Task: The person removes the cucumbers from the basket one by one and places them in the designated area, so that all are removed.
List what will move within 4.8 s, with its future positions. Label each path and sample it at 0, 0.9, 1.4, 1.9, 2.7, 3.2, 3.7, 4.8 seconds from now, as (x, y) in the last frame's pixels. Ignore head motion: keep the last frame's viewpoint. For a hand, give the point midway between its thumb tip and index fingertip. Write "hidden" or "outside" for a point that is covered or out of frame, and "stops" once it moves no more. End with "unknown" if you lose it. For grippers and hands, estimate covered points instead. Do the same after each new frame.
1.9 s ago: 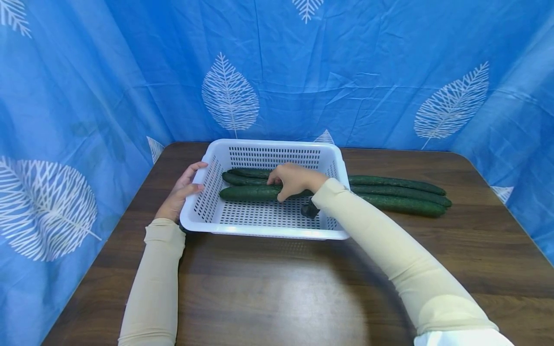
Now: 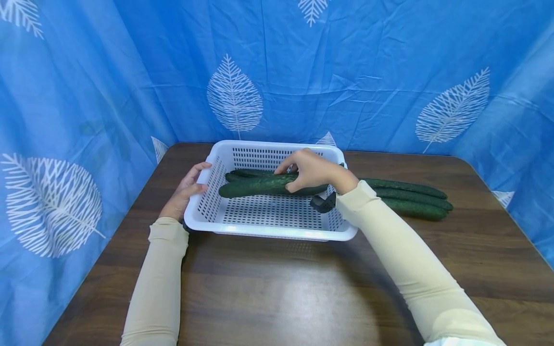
thick green cucumber: (282, 185) (300, 178) (317, 176) (336, 178) (357, 184) (374, 188) (390, 192) (415, 203)
right hand: (283, 181) (304, 175) (325, 174) (344, 178) (365, 185) (384, 188) (399, 192) (431, 206)

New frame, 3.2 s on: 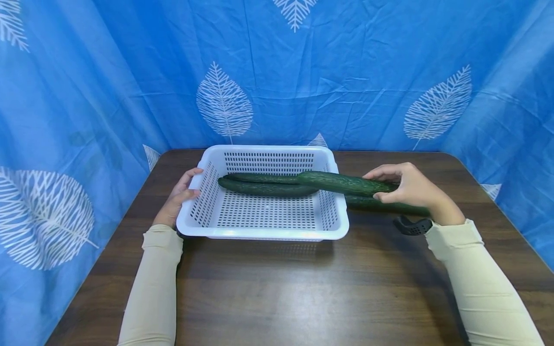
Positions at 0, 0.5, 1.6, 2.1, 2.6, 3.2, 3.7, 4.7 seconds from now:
thick green cucumber: (364, 187) (379, 190) (404, 200) (403, 209) (397, 219) (396, 217) stops
right hand: (373, 187) (388, 190) (419, 203) (420, 215) (408, 220) (400, 217) stops

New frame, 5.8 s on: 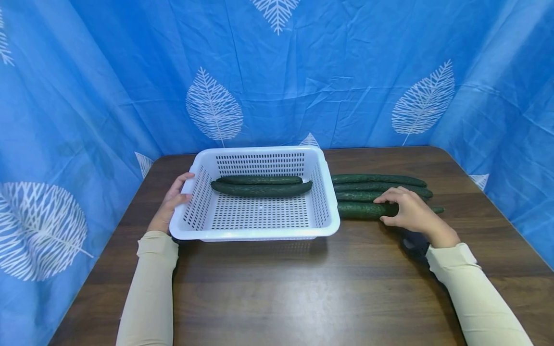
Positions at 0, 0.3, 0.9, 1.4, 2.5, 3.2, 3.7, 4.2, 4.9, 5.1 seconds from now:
right hand: (380, 212) (380, 211) (382, 204) (379, 192) (350, 175) (325, 164) (307, 156) (290, 154) (271, 168) (267, 172)

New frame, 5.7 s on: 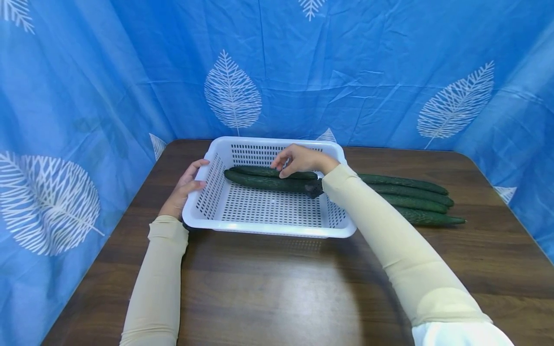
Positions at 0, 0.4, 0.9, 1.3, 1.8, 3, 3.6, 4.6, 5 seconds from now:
curved dark green cucumber: (275, 184) (275, 184) (275, 185) (275, 185) (275, 185) (275, 181) (274, 171) (284, 166) (291, 168)
right hand: (279, 173) (282, 180) (280, 184) (281, 185) (278, 187) (278, 182) (279, 171) (293, 167) (300, 168)

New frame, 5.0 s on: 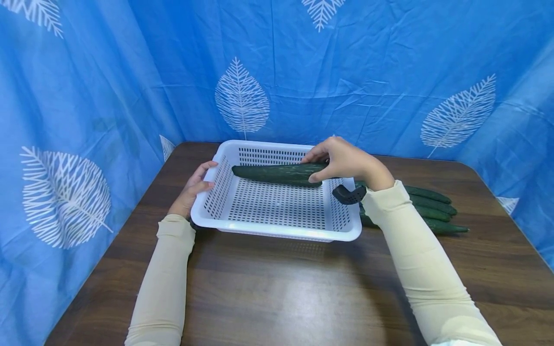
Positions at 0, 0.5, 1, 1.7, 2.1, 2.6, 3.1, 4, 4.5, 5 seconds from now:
curved dark green cucumber: (299, 172) (308, 174) (326, 178) (347, 185) (358, 189) (374, 195) (388, 202) (415, 215) (426, 225) (423, 232)
right hand: (308, 172) (321, 176) (337, 180) (356, 187) (367, 192) (384, 198) (400, 206) (426, 221) (437, 230) (433, 237)

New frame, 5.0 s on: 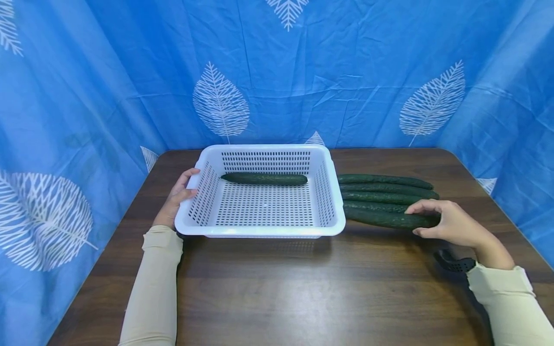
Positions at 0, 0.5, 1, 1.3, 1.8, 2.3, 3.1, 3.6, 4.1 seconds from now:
curved dark green cucumber: (405, 220) (401, 222) (399, 225) stops
right hand: (415, 224) (403, 225) (397, 227) (395, 227) (395, 227) (395, 227) (393, 219) (386, 212) (374, 202)

